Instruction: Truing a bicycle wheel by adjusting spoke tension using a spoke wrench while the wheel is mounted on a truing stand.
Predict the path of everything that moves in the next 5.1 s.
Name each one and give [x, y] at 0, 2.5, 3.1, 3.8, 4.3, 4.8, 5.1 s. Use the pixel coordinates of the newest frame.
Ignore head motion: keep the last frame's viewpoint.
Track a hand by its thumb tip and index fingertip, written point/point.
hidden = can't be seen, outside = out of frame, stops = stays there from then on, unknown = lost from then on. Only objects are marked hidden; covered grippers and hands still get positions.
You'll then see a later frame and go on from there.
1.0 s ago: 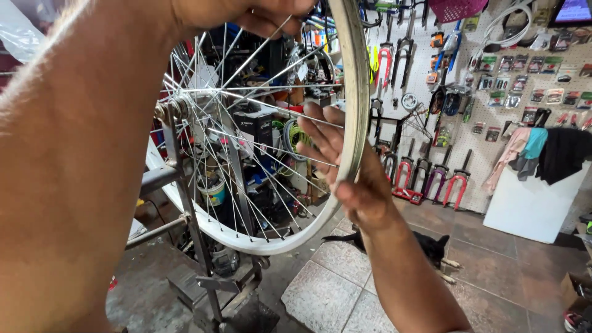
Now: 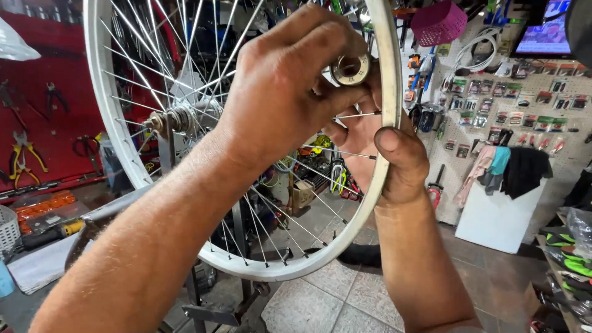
silver spoked bicycle wheel: [222, 116] [369, 189] [366, 201] [363, 218] [301, 167] [229, 132] [215, 122]
round metal spoke wrench: [350, 68] hidden hidden hidden hidden [329, 66] [342, 119]
right hand: [381, 135]/[357, 64] [358, 123]/[396, 111] unknown

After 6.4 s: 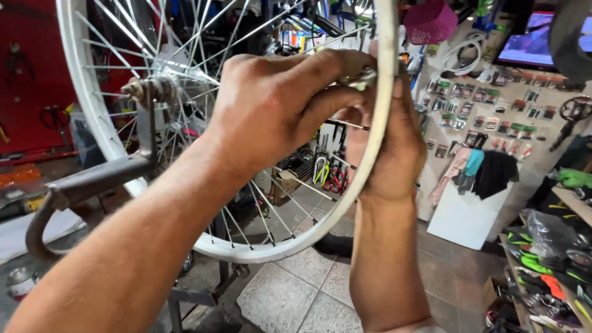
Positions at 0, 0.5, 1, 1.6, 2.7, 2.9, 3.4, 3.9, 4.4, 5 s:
silver spoked bicycle wheel: [199, 91] [206, 88] [209, 92] [261, 135] [258, 171] [240, 174] [255, 187] [262, 202] stops
round metal spoke wrench: [356, 79] [346, 88] [358, 70] [357, 85] [111, 276] [68, 310] outside [209, 293] [217, 288] [216, 289]
left hand: [360, 91]/[365, 59] [340, 88]/[320, 93] [363, 90]/[368, 49] [354, 98]/[355, 85] unknown
right hand: [397, 86]/[375, 50] [404, 89]/[387, 47] [399, 84]/[363, 72] [389, 105]/[381, 60] [374, 131]/[351, 124] [306, 215]/[303, 197] [301, 222]/[317, 172] [261, 266]/[255, 254] [245, 273]/[230, 254] [241, 275]/[224, 256]

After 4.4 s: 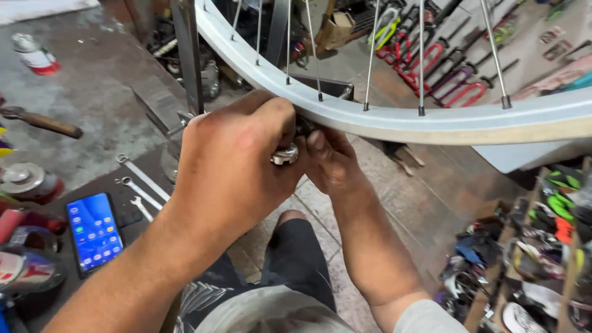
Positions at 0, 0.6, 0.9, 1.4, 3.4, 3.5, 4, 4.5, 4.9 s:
silver spoked bicycle wheel: [398, 37] [398, 37] [398, 37] [418, 23] outside outside outside outside outside
round metal spoke wrench: [285, 154] [293, 162] [234, 168] [226, 225] [206, 225] stops
left hand: [300, 142]/[274, 141] [319, 147]/[281, 165] [275, 137]/[233, 171] [247, 209]/[238, 220] [217, 210]/[201, 226] stops
right hand: [315, 139]/[295, 103] [310, 139]/[286, 103] [323, 140]/[284, 113] [506, 131]/[493, 99] outside [469, 138]/[464, 145] [465, 157]/[487, 67] [535, 144]/[551, 56] [499, 114]/[489, 73]

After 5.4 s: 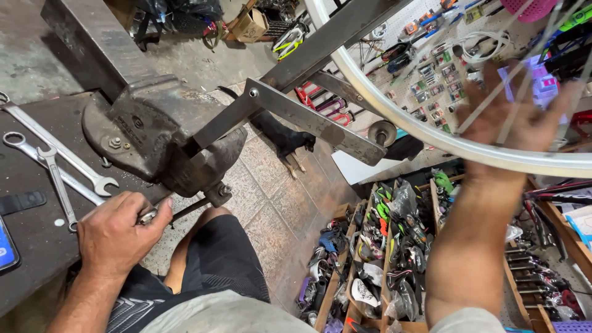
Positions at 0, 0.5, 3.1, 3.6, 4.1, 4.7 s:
silver spoked bicycle wheel: [472, 60] [466, 55] hidden outside outside outside
round metal spoke wrench: [147, 216] [146, 215] [114, 197] [148, 159] outside outside
left hand: [166, 199]/[138, 218] [163, 197]/[136, 216] [139, 189]/[107, 200] [144, 154]/[152, 160] outside outside
right hand: [574, 89]/[514, 73] [588, 130]/[560, 100] unknown

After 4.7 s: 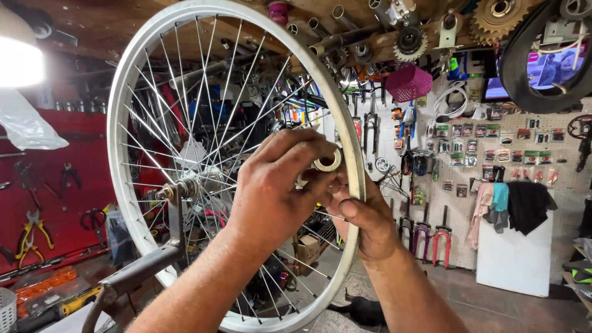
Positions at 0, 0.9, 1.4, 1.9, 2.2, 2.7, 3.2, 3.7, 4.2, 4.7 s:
silver spoked bicycle wheel: [227, 176] [234, 173] [232, 175] [242, 170] [241, 171] [233, 167] [225, 174] [221, 177] [225, 177] [241, 166]
round metal spoke wrench: [327, 159] [327, 153] [333, 151] [330, 151] [332, 151] [330, 162] [327, 176] [339, 171] [331, 169] [329, 168]
left hand: [336, 169]/[330, 147] [334, 168]/[324, 157] [328, 161]/[330, 150] [344, 175]/[318, 150] [337, 158]/[333, 135] [330, 133]/[324, 135] [341, 192]/[335, 165] [341, 172]/[340, 157] [335, 188]/[327, 166] [338, 186]/[337, 181]
right hand: [343, 206]/[328, 176] [341, 199]/[339, 149] [349, 192]/[365, 140] [345, 207]/[348, 140] [347, 199]/[358, 140] [351, 188]/[347, 124] [376, 174]/[323, 156] [370, 164]/[335, 150] [347, 213]/[346, 170] [345, 209]/[346, 165]

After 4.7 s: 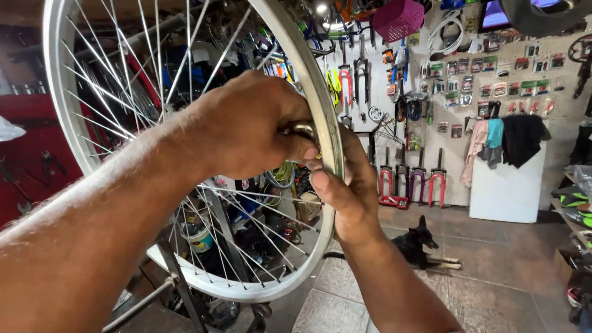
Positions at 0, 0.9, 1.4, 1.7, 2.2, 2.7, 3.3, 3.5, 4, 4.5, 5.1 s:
silver spoked bicycle wheel: [194, 143] [221, 144] [253, 120] [271, 116] [298, 151] [305, 170] [278, 153] [283, 138] [251, 133] [200, 153] [189, 154]
round metal spoke wrench: [302, 133] [305, 123] [305, 129] [303, 137] [264, 147] [269, 145] [307, 148] [323, 149] [315, 141] [318, 131] [318, 109]
left hand: [312, 152]/[312, 146] [306, 127]/[295, 128] [320, 139]/[318, 117] [313, 144]/[304, 131] [277, 158]/[251, 156] [279, 133]/[263, 129] [330, 145]/[336, 164] [331, 156]/[340, 166] [325, 166]/[318, 165] [327, 152]/[303, 154] [302, 109]/[302, 102]
right hand: [319, 179]/[319, 128] [336, 174]/[345, 113] [336, 186]/[337, 133] [340, 188]/[340, 132] [332, 196]/[345, 136] [326, 188]/[343, 121] [350, 201]/[360, 134] [355, 206]/[353, 148] [343, 209]/[335, 131] [333, 182]/[334, 111] [318, 162]/[317, 118]

